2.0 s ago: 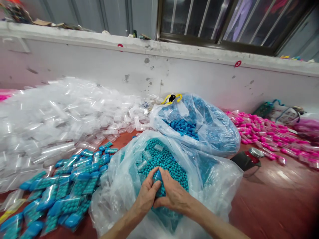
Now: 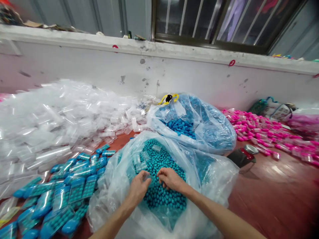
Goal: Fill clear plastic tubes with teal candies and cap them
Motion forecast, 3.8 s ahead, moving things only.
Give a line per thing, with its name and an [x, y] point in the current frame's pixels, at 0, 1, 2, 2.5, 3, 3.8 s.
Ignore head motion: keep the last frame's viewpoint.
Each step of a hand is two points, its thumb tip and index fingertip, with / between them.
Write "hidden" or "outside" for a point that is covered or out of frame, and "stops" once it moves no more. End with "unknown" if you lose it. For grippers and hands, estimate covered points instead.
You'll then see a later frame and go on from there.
clear plastic tube: [146, 178] [142, 179] [151, 176] [151, 175] [152, 177] [153, 180]
blue tube cap: hidden hidden hidden [163, 168] [167, 168] [156, 173]
left hand: [150, 177]/[151, 175] [143, 184]/[143, 185] [159, 176]/[156, 171] [157, 175]/[153, 173] [156, 175]/[155, 173] [157, 179]/[155, 167]
right hand: [160, 175]/[157, 175] [161, 160]/[159, 164] [173, 161]/[169, 162] [168, 170]/[164, 169] [165, 170]/[167, 174] [156, 171]/[161, 173]

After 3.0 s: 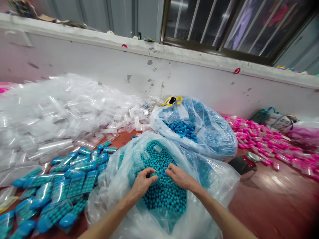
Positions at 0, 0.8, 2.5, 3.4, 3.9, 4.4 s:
blue tube cap: [168, 170] [157, 173] hidden hidden hidden hidden
clear plastic tube: hidden hidden hidden [149, 176] [147, 167] [151, 168]
right hand: [166, 171]/[168, 175] [158, 171]/[162, 174] [150, 196]/[151, 172] [156, 172]/[149, 166] [152, 154]/[151, 157] [157, 157]/[155, 163]

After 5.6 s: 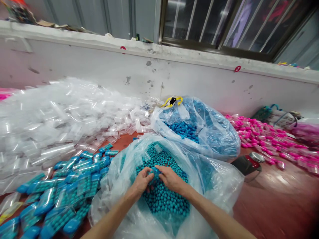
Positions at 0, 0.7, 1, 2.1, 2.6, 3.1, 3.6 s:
clear plastic tube: [153, 177] [155, 177] [154, 178] [153, 179] [154, 178] [154, 182] [145, 177]
blue tube cap: [156, 171] [159, 169] [156, 169] [155, 172] [155, 172] [153, 173] [147, 173]
left hand: [156, 173]/[153, 174] [158, 173]/[156, 166] [158, 173]/[157, 166] [158, 172]/[155, 169] [160, 175]/[157, 168] [159, 175]/[159, 169] [144, 174]/[144, 167]
right hand: [160, 174]/[153, 167] [162, 166]/[160, 166] [159, 171]/[158, 173] [159, 176]/[154, 177] [159, 174]/[154, 165] [150, 193]/[153, 161] [153, 182]/[151, 165]

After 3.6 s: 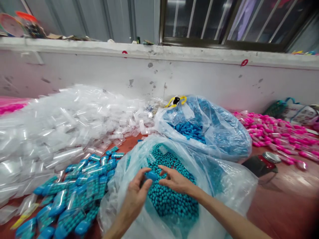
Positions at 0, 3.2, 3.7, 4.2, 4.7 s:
left hand: [149, 177]/[148, 170] [155, 166]/[154, 166] [158, 177]/[159, 168] [159, 181]/[161, 183] [163, 180]/[163, 181]
right hand: [158, 184]/[157, 168] [162, 157]/[155, 156] [169, 173]/[167, 168] [170, 169]/[166, 172] [167, 162]/[166, 167]

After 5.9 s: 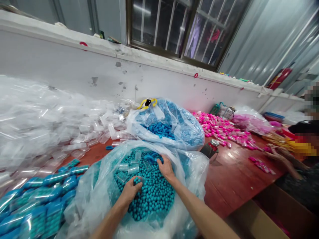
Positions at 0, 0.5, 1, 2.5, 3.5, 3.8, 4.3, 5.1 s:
clear plastic tube: [138, 181] [137, 183] [137, 182] [140, 182] [140, 183] [138, 182] [140, 184] [142, 188]
right hand: [161, 159]/[161, 155] [162, 167]/[160, 167] [155, 171]/[153, 169] [155, 170]/[153, 170] [149, 180]/[145, 176] [146, 177]/[142, 172] [147, 176]/[141, 173] [149, 183]/[144, 186]

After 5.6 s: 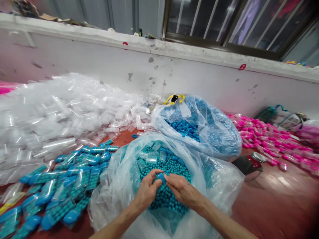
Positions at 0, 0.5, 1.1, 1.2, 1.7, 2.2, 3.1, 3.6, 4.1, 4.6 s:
clear plastic tube: [159, 183] [160, 183] [161, 183] [161, 183] [162, 188] [161, 187] [161, 186] [160, 182] [159, 184] [162, 182]
blue tube cap: [161, 177] [163, 177] [163, 177] [163, 178] [165, 183] [163, 181] [163, 180] [161, 176] [160, 179] [164, 175]
left hand: [164, 179]/[163, 172] [164, 180]/[165, 173] [165, 180]/[164, 171] [164, 180]/[163, 172] [164, 181]/[164, 178] [166, 186]/[163, 177] [165, 181]/[162, 177] [163, 181]/[161, 171] [165, 181]/[165, 180] [167, 181]/[165, 171]
right hand: [167, 181]/[165, 187] [168, 182]/[168, 189] [168, 180]/[169, 188] [168, 181]/[168, 188] [169, 187]/[169, 194] [169, 185]/[168, 191] [168, 186]/[164, 178] [159, 197]/[159, 172] [155, 203]/[160, 175] [156, 203]/[163, 167]

